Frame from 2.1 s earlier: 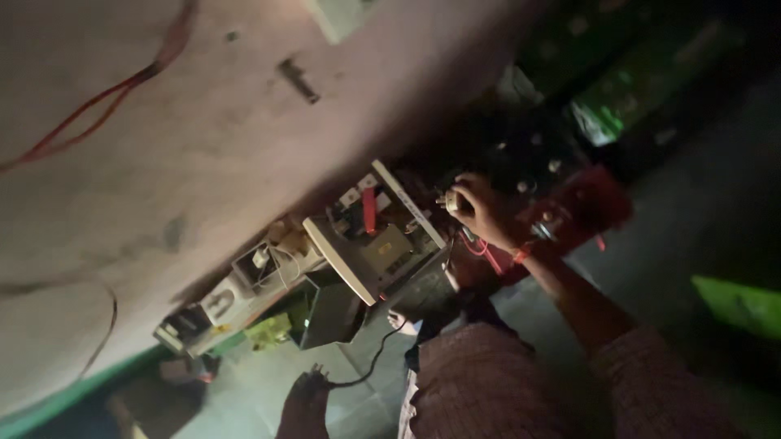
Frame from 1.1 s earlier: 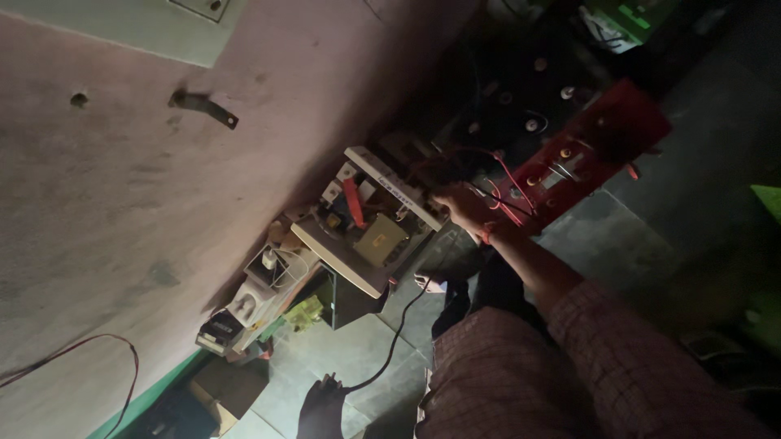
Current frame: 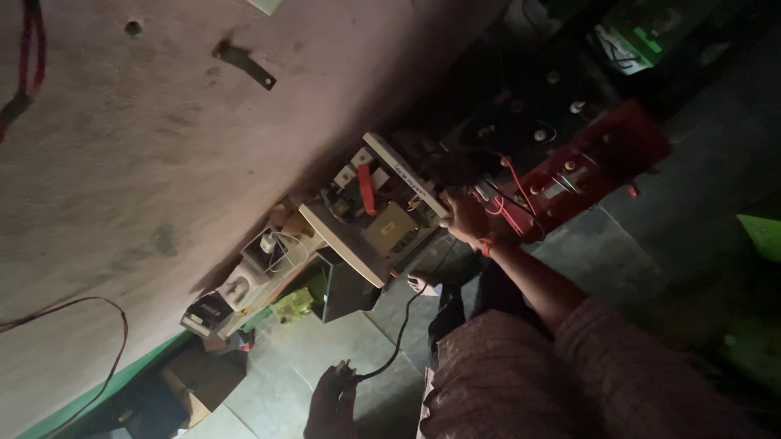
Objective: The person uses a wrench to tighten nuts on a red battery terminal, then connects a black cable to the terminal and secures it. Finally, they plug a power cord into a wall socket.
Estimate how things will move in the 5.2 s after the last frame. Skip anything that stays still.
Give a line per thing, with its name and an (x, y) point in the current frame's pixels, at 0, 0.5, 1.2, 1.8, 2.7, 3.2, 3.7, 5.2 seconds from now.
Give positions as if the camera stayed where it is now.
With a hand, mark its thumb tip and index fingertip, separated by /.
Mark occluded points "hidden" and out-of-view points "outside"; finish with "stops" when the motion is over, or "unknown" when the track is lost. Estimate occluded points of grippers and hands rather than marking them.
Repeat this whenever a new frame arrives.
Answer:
black power cord with plug: (345, 374) (352, 361) outside (115, 371) (119, 3) (110, 19) hidden hidden
left hand: (342, 384)/(334, 370) (358, 367)/(346, 341) (371, 299)/(333, 291) (297, 278)/(288, 276) (308, 329)/(301, 323) (303, 330)/(298, 324) (317, 336)/(315, 328) (353, 321)/(341, 322)
right hand: (440, 221)/(444, 203) (436, 221)/(441, 192) (354, 321)/(377, 295) (325, 168)/(336, 125) outside outside (205, 11)/outside (291, 293)/(277, 293)

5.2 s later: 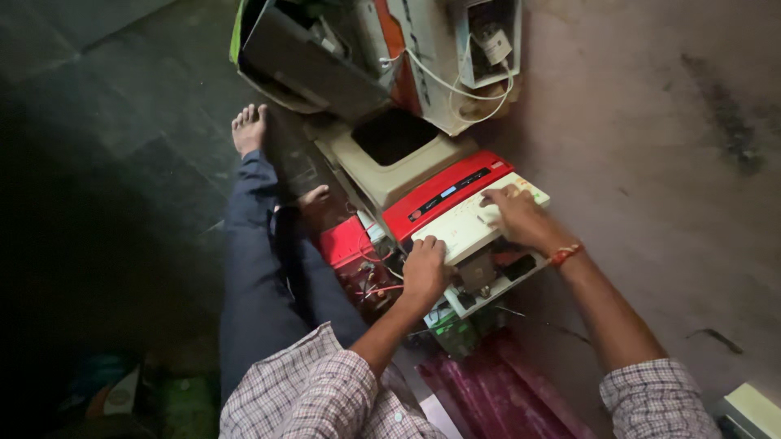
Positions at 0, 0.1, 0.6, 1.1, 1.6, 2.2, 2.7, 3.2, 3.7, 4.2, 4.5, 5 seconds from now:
left hand: (454, 273)/(442, 253) (453, 271)/(442, 252) (458, 272)/(447, 252) (462, 275)/(451, 250) (467, 276)/(456, 253) (468, 273)/(457, 251) (465, 270)/(456, 249) (469, 269)/(458, 249) (460, 265)/(453, 255) (477, 234)/(462, 223) (485, 241)/(470, 231) (498, 299)/(481, 291)
right hand: (492, 225)/(484, 197) (496, 204)/(487, 192) (504, 186)/(492, 181) (505, 227)/(532, 203) (491, 252)/(547, 219) (493, 248)/(541, 216) (491, 247)/(539, 214) (497, 253)/(539, 212) (508, 245)/(530, 229) (584, 358)/(592, 351) (607, 357)/(604, 347) (623, 357)/(608, 349)

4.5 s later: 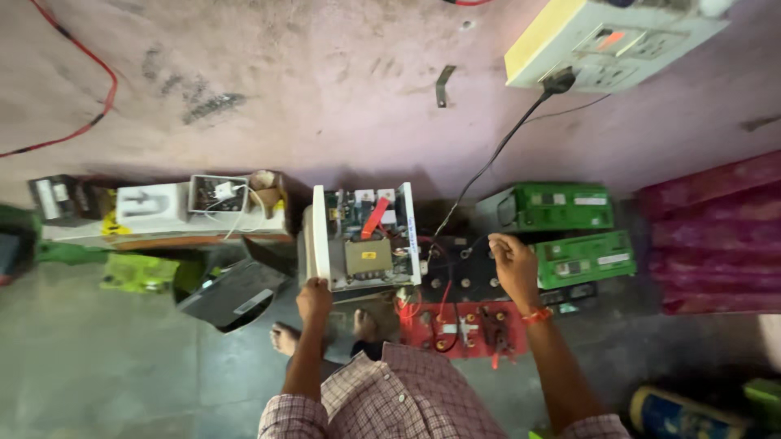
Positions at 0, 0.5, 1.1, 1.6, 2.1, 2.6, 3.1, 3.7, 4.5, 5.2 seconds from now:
left hand: (323, 273)/(320, 275) (340, 303)/(338, 306) (364, 293)/(354, 297) (342, 305)/(338, 313) (333, 288)/(327, 294) (349, 268)/(344, 269) (380, 268)/(368, 266) (382, 262)/(376, 258) (389, 260)/(378, 257) (391, 259)/(382, 253)
right hand: (493, 244)/(492, 237) (516, 226)/(509, 230) (618, 138)/(655, 105) (618, 138)/(642, 104) (451, 330)/(449, 324) (427, 368)/(424, 365) (428, 395)/(431, 391) (432, 378)/(435, 368) (417, 379)/(424, 370) (425, 376)/(429, 368)

